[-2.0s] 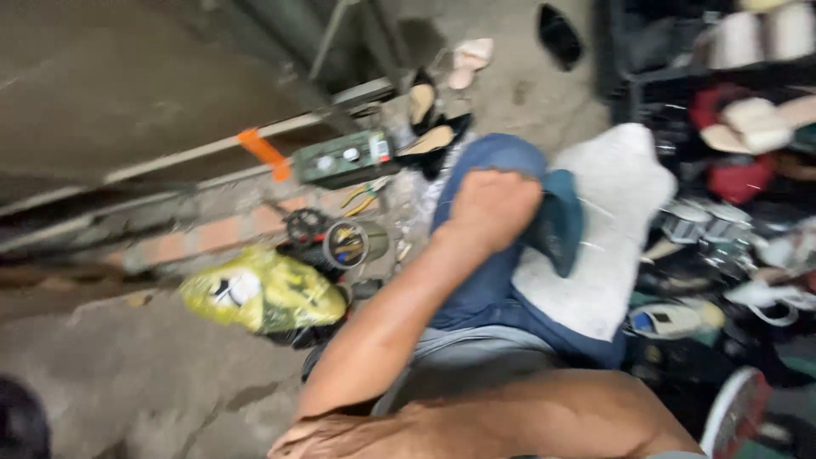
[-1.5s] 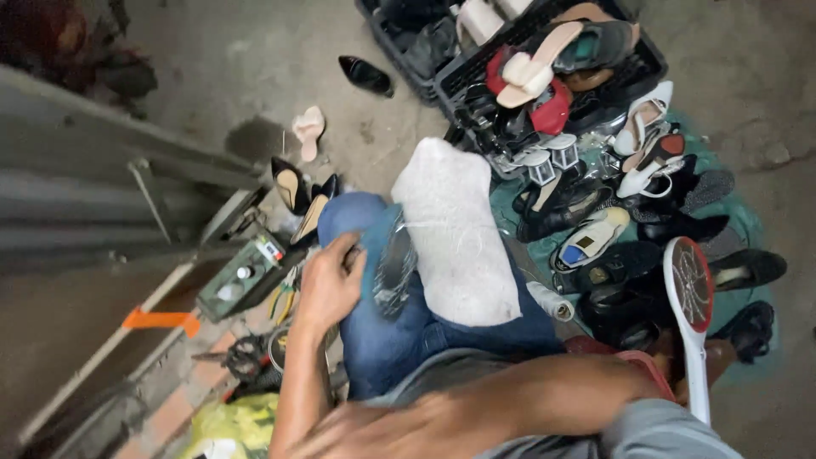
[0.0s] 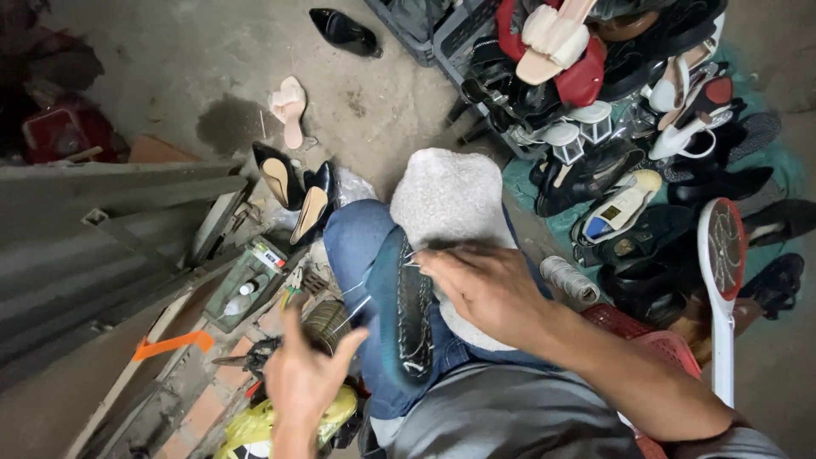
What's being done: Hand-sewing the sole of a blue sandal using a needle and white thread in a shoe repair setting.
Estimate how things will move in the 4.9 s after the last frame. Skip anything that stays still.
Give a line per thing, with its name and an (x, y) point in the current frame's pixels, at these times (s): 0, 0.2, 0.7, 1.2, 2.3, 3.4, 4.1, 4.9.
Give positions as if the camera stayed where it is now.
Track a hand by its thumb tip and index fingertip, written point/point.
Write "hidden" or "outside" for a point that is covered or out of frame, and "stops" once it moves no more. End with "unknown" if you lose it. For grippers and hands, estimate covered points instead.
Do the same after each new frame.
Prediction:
blue sandal: (402, 309) (402, 305) (358, 304) (377, 293) (397, 279) (418, 274) (418, 274) (424, 272)
sewing needle awl: (319, 339) (305, 354) (324, 332) (341, 309) (344, 316) (210, 419) (352, 337) (391, 343)
white thread: (354, 310) (345, 313) (317, 303) (329, 303) (337, 302) (381, 267) (341, 310) (369, 295)
left hand: (367, 330)/(295, 296) (342, 348)/(284, 317) (343, 321)/(344, 306) (346, 300)/(341, 299) (347, 303)/(347, 311) (204, 415)/(210, 418) (367, 336)/(372, 313) (397, 336)/(397, 293)
right hand: (439, 278)/(422, 257) (441, 279)/(420, 262) (427, 381)/(400, 306) (405, 365)/(403, 259) (417, 365)/(409, 279) (570, 166)/(577, 185) (403, 261)/(408, 272) (441, 356)/(439, 276)

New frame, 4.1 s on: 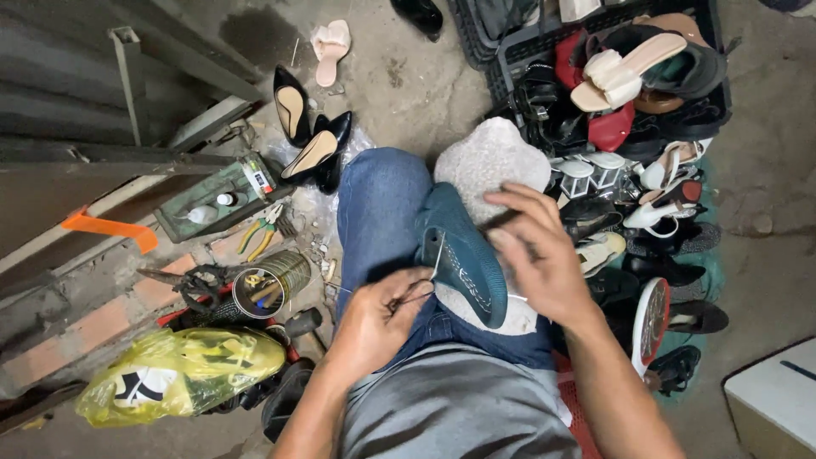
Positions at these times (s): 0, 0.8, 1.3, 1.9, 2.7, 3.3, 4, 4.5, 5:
blue sandal: (462, 255) (473, 255) (476, 257) (497, 247) (486, 251) (463, 258) (449, 274) (450, 276) (450, 269)
sewing needle awl: (408, 296) (451, 309) (455, 304) (448, 264) (447, 252) (428, 240) (425, 263) (423, 278) hidden
white thread: (437, 259) (470, 251) (473, 241) (441, 225) (441, 225) (497, 265) (437, 232) (403, 254) (405, 238)
left hand: (423, 298)/(435, 276) (458, 304)/(471, 262) (462, 301)/(474, 262) (433, 301)/(440, 258) (441, 285)/(455, 248) (432, 256)/(441, 247) (426, 281)/(429, 265) (434, 284)/(421, 266) (426, 275)/(425, 233)
right hand: (497, 230)/(495, 243) (515, 329)/(510, 258) (490, 328)/(514, 237) (538, 275)/(527, 247) (519, 281)/(523, 306) (487, 316)/(523, 252) (467, 336)/(493, 268) (469, 329)/(483, 263) (457, 331)/(471, 264)

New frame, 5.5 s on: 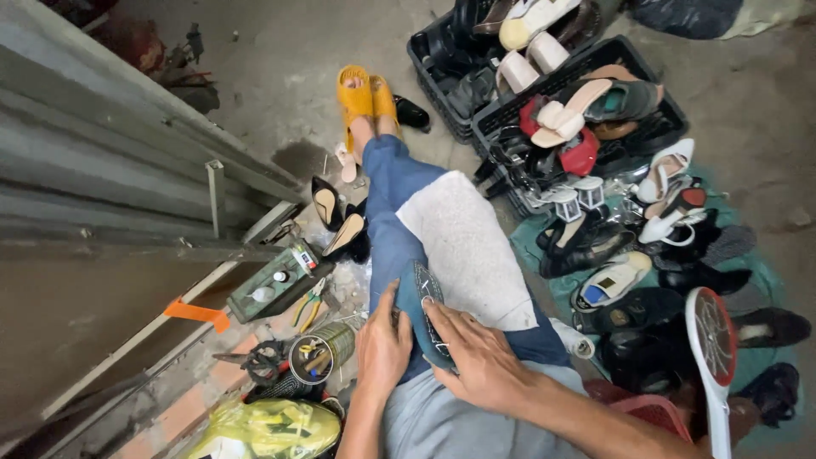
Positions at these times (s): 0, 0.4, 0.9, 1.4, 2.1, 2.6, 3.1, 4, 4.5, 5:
blue sandal: (425, 312) (428, 301) (435, 309) (441, 294) (441, 284) (435, 271) (422, 291) (435, 286) (431, 289) (442, 283)
sewing needle awl: hidden hidden hidden hidden (339, 339) (364, 315) (417, 351) (397, 307) (293, 387) (273, 441)
white thread: (427, 287) (443, 276) (462, 263) (461, 247) (399, 291) (404, 266) (409, 302) (414, 286) (367, 319) (362, 326)
left hand: (403, 317)/(395, 282) (407, 302)/(402, 274) (408, 301)/(413, 271) (412, 301)/(406, 267) (376, 331)/(327, 332) (385, 303)/(379, 296) (428, 341)/(428, 349) (397, 315)/(400, 304) (308, 392)/(307, 381) (292, 446)/(300, 436)
right hand: (438, 367)/(432, 302) (448, 350)/(444, 296) (471, 283)/(465, 270) (464, 273)/(456, 264) (459, 278)/(448, 261) (513, 288)/(494, 284) (440, 323)/(438, 287) (448, 315)/(474, 322) (444, 326)/(464, 315) (471, 294)/(477, 296)

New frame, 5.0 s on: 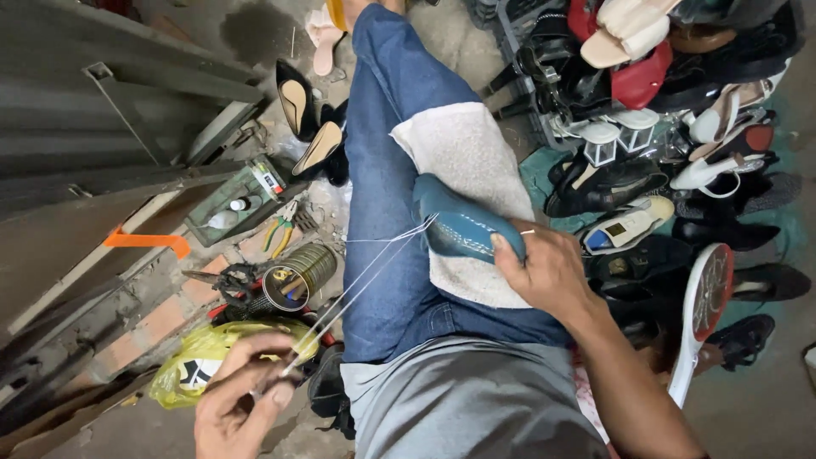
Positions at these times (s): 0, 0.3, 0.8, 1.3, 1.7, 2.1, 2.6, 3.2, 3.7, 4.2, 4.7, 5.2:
blue sandal: (464, 223) (476, 213) (471, 219) (448, 242) (448, 242) (453, 241) (455, 237) (466, 217) (466, 219) (468, 219) (444, 240) (417, 253)
sewing needle awl: (270, 382) (207, 429) (202, 380) (402, 286) (422, 293) (438, 293) (441, 283) (429, 232) (433, 227) (434, 227) (400, 243) (389, 249)
white thread: (363, 280) (378, 273) (356, 266) (422, 248) (508, 218) (452, 256) (416, 232) (394, 227) (394, 227) (394, 227) (498, 267) (446, 227)
left hand: (289, 388)/(299, 376) (214, 418)/(231, 413) (194, 357)/(188, 376) (414, 286)/(419, 273) (440, 293)/(449, 267) (451, 292)/(461, 260) (450, 284)/(462, 256) (420, 271)/(431, 237) (428, 252)/(444, 226) (425, 257)/(444, 231) (395, 253)/(423, 242) (395, 256)/(405, 249)
right hand: (499, 241)/(504, 242) (517, 227)/(526, 250) (508, 235)/(524, 256) (506, 273)/(518, 252) (702, 198)/(675, 234) (496, 301)/(493, 246) (473, 279)/(485, 250) (493, 230)/(489, 251) (494, 232)/(492, 265) (495, 232)/(493, 268) (458, 267)/(459, 240) (458, 302)/(460, 243)

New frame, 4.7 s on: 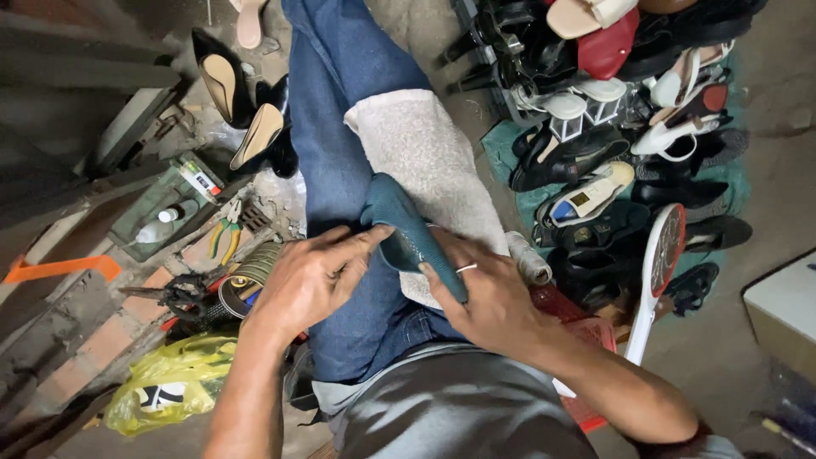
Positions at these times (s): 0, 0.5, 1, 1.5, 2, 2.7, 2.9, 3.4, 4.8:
blue sandal: (411, 236) (387, 248) (383, 254) (383, 257) (372, 260) (375, 264) (376, 263) (388, 256) (385, 227)
sewing needle awl: (366, 242) (355, 249) (345, 255) (347, 263) (338, 270) (343, 271) (345, 271) (351, 262) (364, 276)
white thread: (465, 268) (406, 229) (407, 228) (396, 224) (421, 230) (412, 259) (418, 254) (405, 235) (364, 234)
left hand: (361, 254)/(391, 238) (362, 257)/(372, 247) (361, 261)/(318, 205) (363, 257)/(337, 211) (353, 259)/(330, 214) (356, 259)/(335, 217) (360, 259)/(339, 217) (367, 253)/(349, 210) (380, 272)/(382, 258)
right hand: (427, 266)/(426, 236) (428, 305)/(427, 239) (422, 243)/(423, 237) (401, 225)/(392, 226) (440, 227)/(429, 224) (422, 261)/(423, 265) (438, 264)/(426, 271) (416, 244)/(399, 225) (401, 293)/(404, 209)

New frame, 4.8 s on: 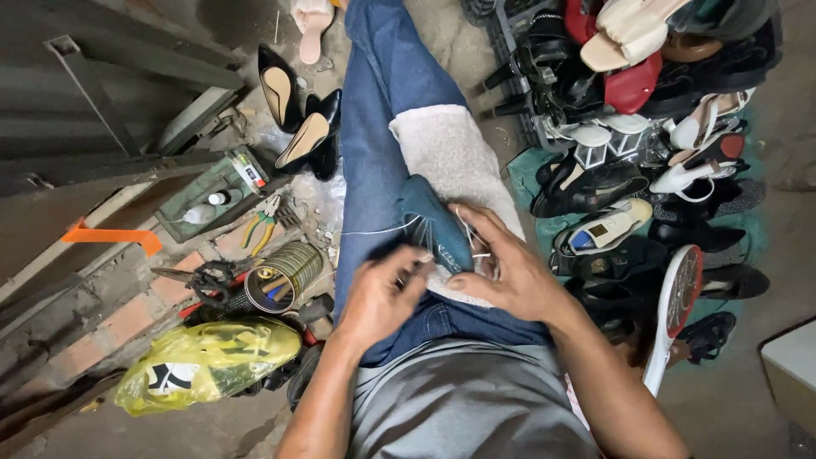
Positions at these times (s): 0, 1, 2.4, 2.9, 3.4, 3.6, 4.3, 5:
blue sandal: (433, 226) (443, 226) (440, 224) (442, 232) (464, 221) (464, 222) (463, 224) (457, 236)
sewing needle awl: (408, 272) (409, 249) (413, 255) (430, 271) (416, 273) (394, 234) (426, 252) (405, 256)
white thread: (414, 229) (430, 225) (420, 226) (432, 249) (472, 217) (479, 218) stops
left hand: (424, 268)/(428, 255) (426, 247)/(424, 242) (415, 271)/(428, 244) (434, 272)/(448, 241) (430, 273)/(438, 267) (391, 263)/(391, 237) (431, 262)/(450, 234) (396, 276)/(420, 243)
right hand: (447, 288)/(453, 209) (462, 278)/(465, 250) (462, 284)/(456, 220) (485, 293)/(478, 257) (489, 243)/(483, 241) (497, 236)/(494, 252) (496, 234)/(492, 254) (477, 268)/(471, 251)

